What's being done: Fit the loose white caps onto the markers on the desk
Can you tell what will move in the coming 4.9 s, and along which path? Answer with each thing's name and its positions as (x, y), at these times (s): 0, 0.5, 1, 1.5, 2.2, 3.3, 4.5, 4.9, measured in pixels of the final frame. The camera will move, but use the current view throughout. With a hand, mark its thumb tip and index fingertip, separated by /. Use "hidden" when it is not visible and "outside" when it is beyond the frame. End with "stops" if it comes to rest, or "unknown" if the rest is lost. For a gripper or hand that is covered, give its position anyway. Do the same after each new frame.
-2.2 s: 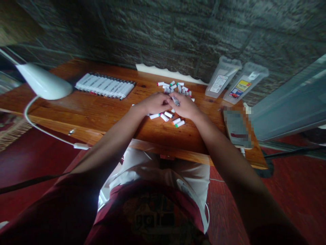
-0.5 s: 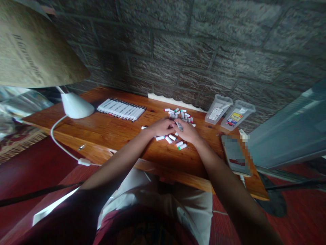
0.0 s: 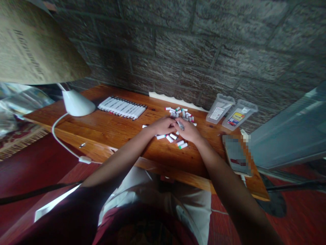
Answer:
white dual-tip marker: (180, 125) (181, 125) (194, 117) (197, 112) (205, 112) (203, 112) (210, 109) (203, 108)
white cap with orange end: (180, 143) (180, 143) (180, 143) (180, 143) (180, 143) (180, 143) (183, 125) (178, 112)
white cap with green end: (183, 146) (183, 146) (183, 146) (183, 146) (184, 144) (180, 118) hidden (185, 126)
left hand: (176, 129)/(173, 131) (176, 129)/(174, 131) (179, 127)/(172, 131) (178, 133)/(175, 133) (186, 149)/(183, 145) (183, 122)/(180, 118) (186, 127)/(186, 126) (181, 114)/(183, 115)
right hand: (174, 124)/(173, 121) (175, 124)/(173, 122) (186, 112)/(182, 115) (192, 107)/(188, 111) (204, 103)/(200, 112) (201, 104)/(198, 112) (211, 100)/(203, 108) (197, 105)/(196, 105)

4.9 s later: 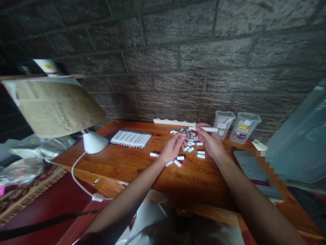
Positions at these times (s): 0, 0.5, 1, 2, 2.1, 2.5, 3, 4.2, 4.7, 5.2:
white dual-tip marker: (205, 129) (211, 129) (217, 133) (204, 138) (203, 140) (201, 140) (220, 130) (215, 133) (205, 140) (211, 135)
left hand: (185, 138)/(187, 138) (187, 140)/(186, 137) (185, 141)/(185, 138) (185, 141)/(184, 137) (186, 142)/(184, 138) (187, 143)/(185, 139) (191, 147)/(188, 143) (191, 146)/(189, 141) (190, 146)/(188, 141) (188, 144)/(187, 140)
right hand: (198, 128)/(197, 127) (207, 123)/(204, 129) (209, 123)/(208, 128) (192, 133)/(191, 137) (191, 135)/(189, 137) (189, 136)/(189, 141) (213, 123)/(210, 128) (205, 126)/(201, 131) (192, 135)/(190, 141) (201, 129)/(199, 132)

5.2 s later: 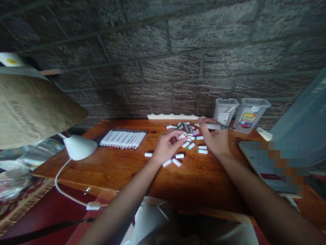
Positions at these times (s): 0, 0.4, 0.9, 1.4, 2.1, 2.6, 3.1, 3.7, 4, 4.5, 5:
white dual-tip marker: (213, 127) (209, 128) (207, 130) (203, 133) (210, 149) (227, 191) (228, 174) (216, 194) (238, 162) (210, 124) (208, 132)
white cap with orange end: (182, 136) (179, 140) hidden hidden (156, 183) (175, 189) (176, 197) (177, 194) (172, 189) (171, 192) (172, 201)
left hand: (186, 140)/(185, 135) (182, 143)/(183, 140) (153, 156)/(154, 149) (149, 158)/(153, 153) (151, 187)/(157, 177) (177, 197)/(179, 186) (178, 203)/(180, 193) (181, 202)/(180, 191) (177, 198)/(177, 189) (179, 204)/(175, 191) (182, 226)/(174, 202)
right hand: (201, 120)/(198, 125) (196, 124)/(195, 128) (196, 125)/(193, 131) (191, 129)/(189, 132) (190, 149)/(187, 142) (196, 194)/(192, 185) (203, 178)/(199, 167) (189, 198)/(185, 190) (210, 160)/(208, 155) (193, 127)/(196, 134) (192, 134)/(199, 145)

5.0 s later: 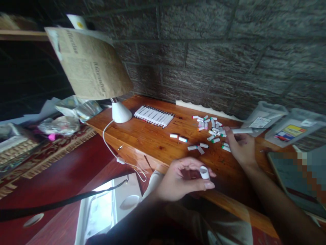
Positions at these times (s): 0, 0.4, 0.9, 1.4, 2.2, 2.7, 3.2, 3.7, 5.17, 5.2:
white dual-tip marker: (242, 131) (244, 130) (242, 129) (244, 128) (240, 132) (228, 131) (217, 111) (193, 98) (208, 129) (208, 129)
white cap with orange end: (204, 173) (206, 175) (197, 147) (193, 132) (205, 117) (210, 127) (207, 120) (189, 108) (193, 128) (194, 128)
white cap with orange end: hidden hidden hidden hidden hidden hidden hidden (200, 131) (225, 130) (226, 130)
left hand: (214, 191)/(205, 174) (215, 193)/(206, 177) (203, 151)/(201, 148) (194, 134)/(194, 130) (206, 120)/(206, 116) (208, 126)/(206, 123) (209, 126)/(207, 131) (192, 110)/(191, 113) (202, 129)/(200, 131) (202, 130)/(201, 132)
right hand: (225, 128)/(227, 140) (227, 128)/(228, 139) (226, 127)/(224, 133) (230, 125)/(226, 128) (230, 124)/(223, 126) (223, 128)/(216, 127) (214, 117)/(209, 115) (201, 131)/(196, 130) (228, 119)/(231, 133) (229, 118)/(232, 132)

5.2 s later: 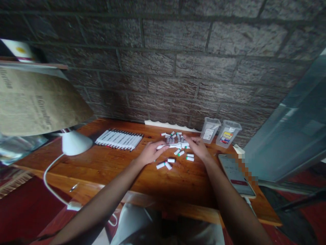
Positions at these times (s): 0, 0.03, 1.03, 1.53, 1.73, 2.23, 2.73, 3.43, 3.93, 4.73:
white dual-tip marker: (172, 146) (173, 146) (170, 146) (173, 139) (188, 137) (200, 140) (186, 136) (181, 139) (180, 137) (173, 152)
white cap with orange end: (160, 147) (161, 147) (160, 146) (169, 134) (189, 128) (204, 136) (199, 133) (195, 136) (194, 134) (180, 163)
white cap with orange end: (185, 144) (185, 145) (179, 147) (185, 148) (188, 149) (191, 150) (172, 138) (169, 142) stops
left hand: (167, 147)/(168, 148) (168, 148)/(168, 149) (168, 145)/(166, 137) (157, 136)/(162, 129) (155, 134)/(160, 128) (157, 136)/(164, 136) (166, 142)/(170, 146) (169, 145)/(171, 143) (167, 142)/(169, 144) (164, 137)/(169, 133)
right hand: (184, 136)/(190, 146) (185, 135)/(191, 145) (176, 143)/(176, 147) (174, 144)/(172, 144) (192, 130)/(184, 141) (210, 127)/(200, 142) (193, 130)/(189, 135) (187, 135)/(185, 137) (190, 135)/(188, 135) (170, 154)/(170, 155)

